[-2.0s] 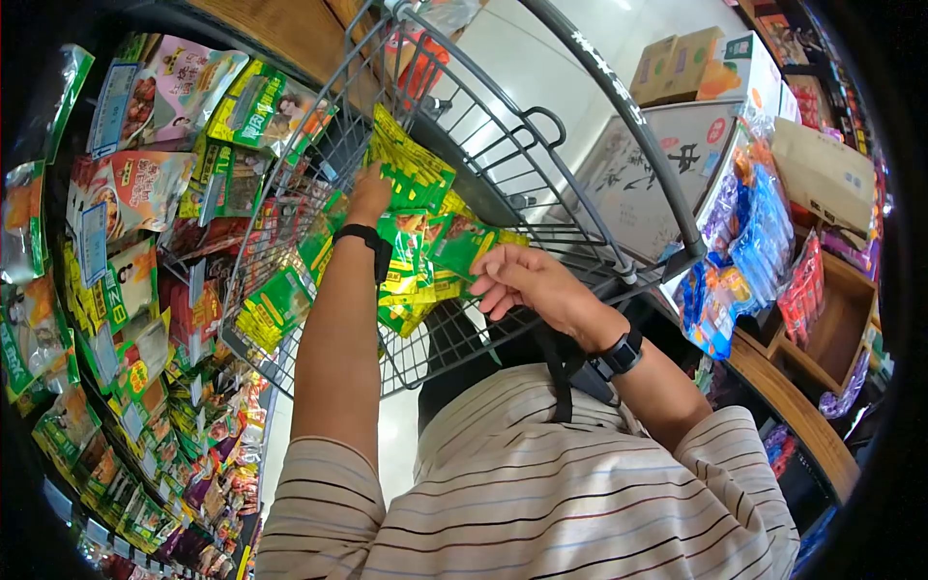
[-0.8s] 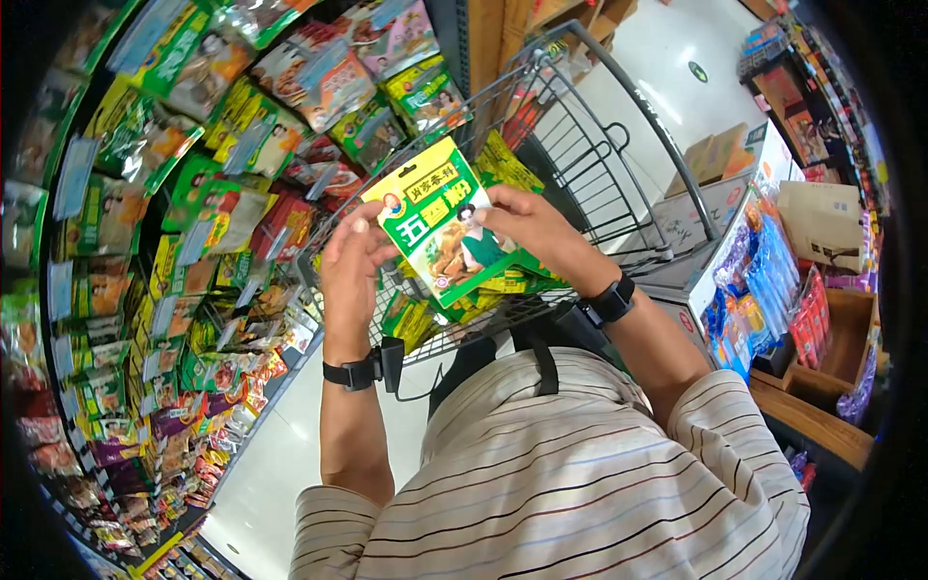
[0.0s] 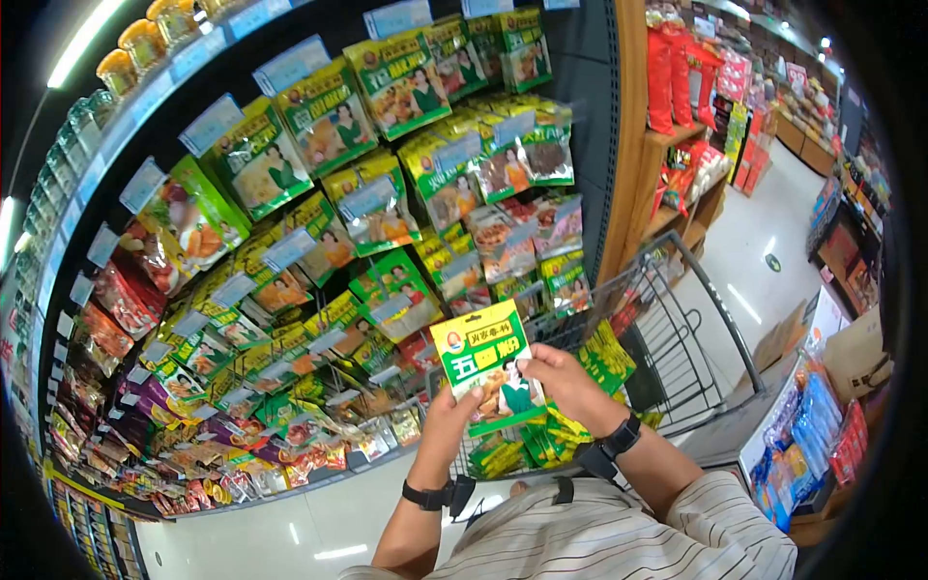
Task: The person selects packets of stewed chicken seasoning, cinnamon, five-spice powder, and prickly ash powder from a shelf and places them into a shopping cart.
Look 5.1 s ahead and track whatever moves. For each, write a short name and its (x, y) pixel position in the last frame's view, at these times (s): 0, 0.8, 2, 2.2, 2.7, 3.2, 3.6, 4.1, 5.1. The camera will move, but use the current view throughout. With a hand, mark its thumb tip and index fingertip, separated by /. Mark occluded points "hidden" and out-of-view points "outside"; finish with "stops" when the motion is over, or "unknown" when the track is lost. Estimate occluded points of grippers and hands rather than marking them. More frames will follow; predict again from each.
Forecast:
green and yellow five-spice powder packet: (489, 367) (475, 359) (481, 373) (480, 373) (464, 360) (450, 353) (457, 352) (470, 354) (518, 299)
left hand: (480, 390)/(481, 376) (464, 390)/(466, 375) (471, 404)/(474, 390) (470, 405)/(473, 393) (452, 393)/(455, 379) (439, 382)/(443, 367) (443, 385)/(448, 376) (451, 383)/(453, 363) (504, 328)/(506, 309)
right hand: (522, 364)/(510, 362) (508, 369)/(494, 363) (511, 384)/(499, 378) (511, 386)/(499, 380) (508, 374)/(494, 369) (497, 364)/(484, 363) (500, 367)/(490, 365) (513, 367)/(499, 367) (584, 312)/(565, 313)

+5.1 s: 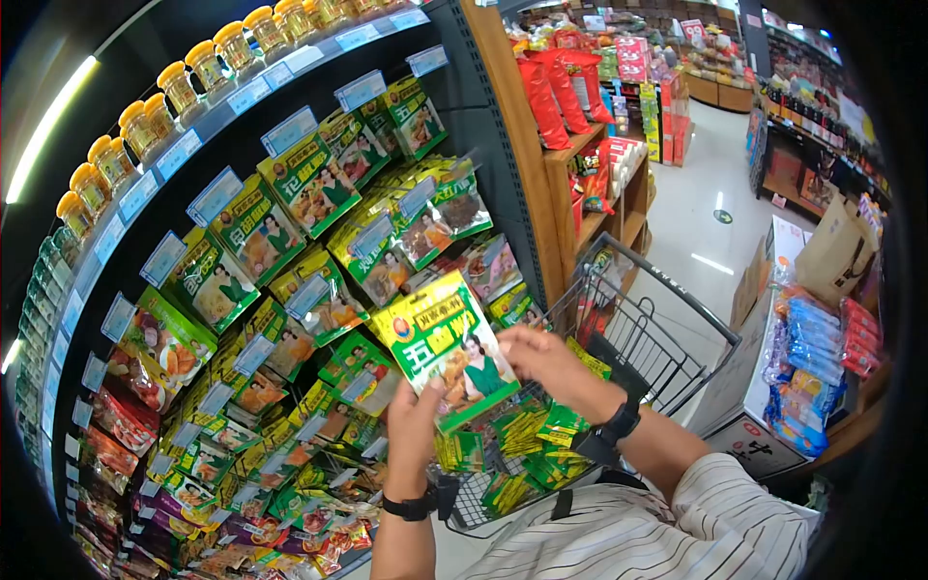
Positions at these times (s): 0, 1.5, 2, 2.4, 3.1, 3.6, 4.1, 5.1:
green and yellow five-spice powder packet: (445, 351) (437, 127) (444, 116) (442, 101) (441, 105) (432, 112) (416, 117) (416, 117)
left hand: (439, 379)/(439, 362) (430, 132)/(430, 132) (437, 126)/(436, 126) (436, 108)/(437, 109) (435, 109)/(432, 111) (427, 114)/(423, 120) (405, 133)/(393, 141) (531, 395)/(534, 396)
right hand: (505, 344)/(492, 349) (444, 54)/(439, 61) (453, 36)/(446, 40) (459, 33)/(451, 37) (463, 40)/(451, 44) (469, 52)/(456, 56) (532, 136)/(505, 141) (604, 308)/(591, 310)

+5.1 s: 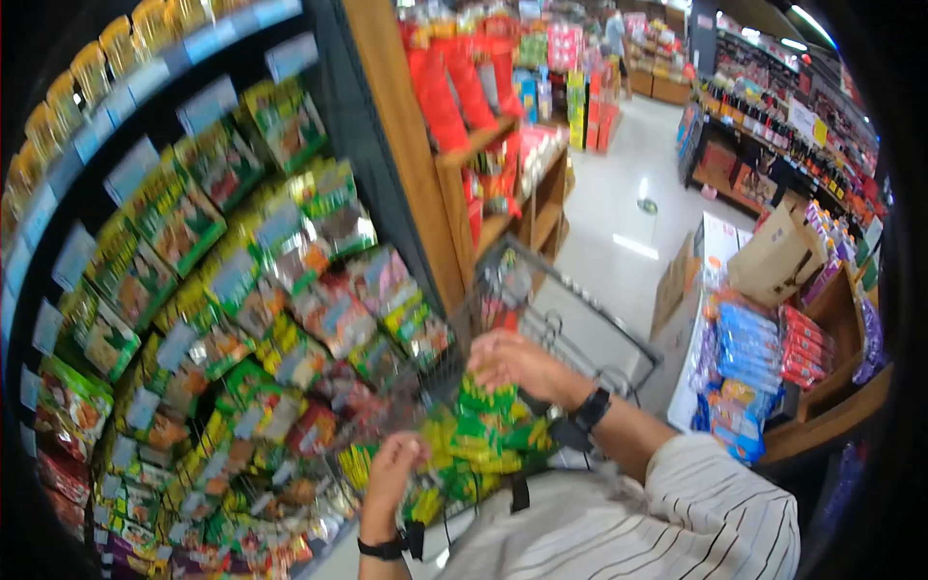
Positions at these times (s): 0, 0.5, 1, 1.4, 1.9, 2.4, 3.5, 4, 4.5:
green and yellow five-spice powder packet: hidden hidden hidden hidden (471, 375) (471, 374) (429, 381) (390, 406) (362, 412)
left hand: (413, 443)/(419, 440) (352, 481)/(360, 479) (341, 530)/(344, 523) (391, 466)/(401, 462) (416, 450)/(425, 453) (426, 449)/(435, 452) (432, 434)/(416, 423) (393, 426)/(395, 414) (364, 441)/(363, 424)
right hand: (492, 349)/(478, 348) (520, 377)/(512, 378) (496, 389)/(495, 392) (487, 379)/(487, 381) (479, 369)/(475, 370) (474, 372)/(472, 371) (444, 374)/(437, 376) (437, 373)/(425, 358) (387, 405)/(380, 403)

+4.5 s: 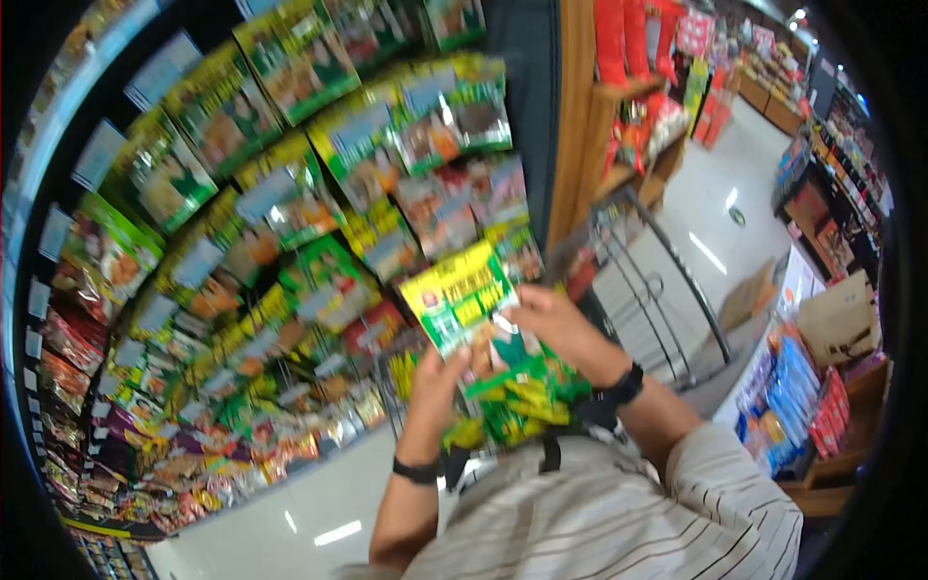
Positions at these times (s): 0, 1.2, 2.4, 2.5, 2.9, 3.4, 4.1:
green and yellow five-spice powder packet: (473, 315) (507, 236) (471, 61) (471, 46) (464, 30) (477, 9) outside
left hand: (467, 348)/(466, 330) (492, 264)/(494, 251) (449, 51)/(454, 54) (450, 37)/(455, 39) (447, 21)/(451, 27) (460, 3)/(461, 15) outside
right hand: (506, 314)/(496, 310) (551, 239)/(532, 235) outside outside outside outside outside

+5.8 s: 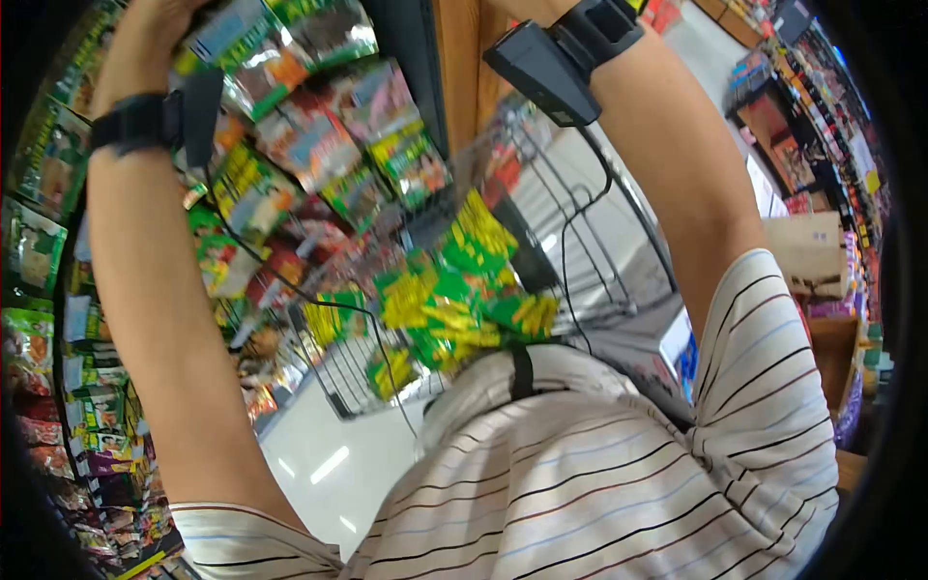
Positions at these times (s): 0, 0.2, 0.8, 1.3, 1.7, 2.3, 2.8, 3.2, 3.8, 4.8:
green and yellow red peppercorn packet: hidden hidden hidden hidden (511, 316) (501, 312) (501, 312) (499, 311) (487, 312) (348, 323)

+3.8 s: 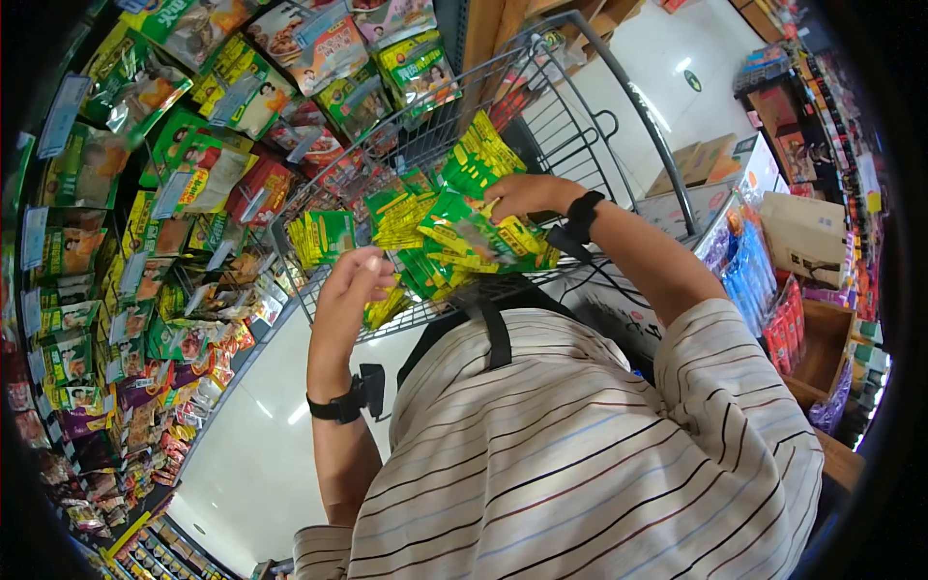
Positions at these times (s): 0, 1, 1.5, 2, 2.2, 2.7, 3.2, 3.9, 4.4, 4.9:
green and yellow red peppercorn packet: (500, 229) (362, 202) (350, 162) (405, 160) (412, 145) (337, 74) (309, 16) (283, 10) outside outside
left hand: (372, 259)/(382, 253) (320, 250)/(329, 227) (326, 225)/(327, 189) (387, 208)/(374, 168) (393, 195)/(385, 161) (328, 120)/(324, 94) (297, 55)/(297, 38) (273, 40)/(277, 26) (263, 30)/(271, 21) (261, 3)/outside
right hand: (495, 223)/(492, 212) (414, 88)/(364, 114) (388, 143)/(360, 129) (443, 81)/(419, 71) (454, 65)/(429, 56) (519, 57)/(483, 55) (543, 79)/(511, 83) outside unknown

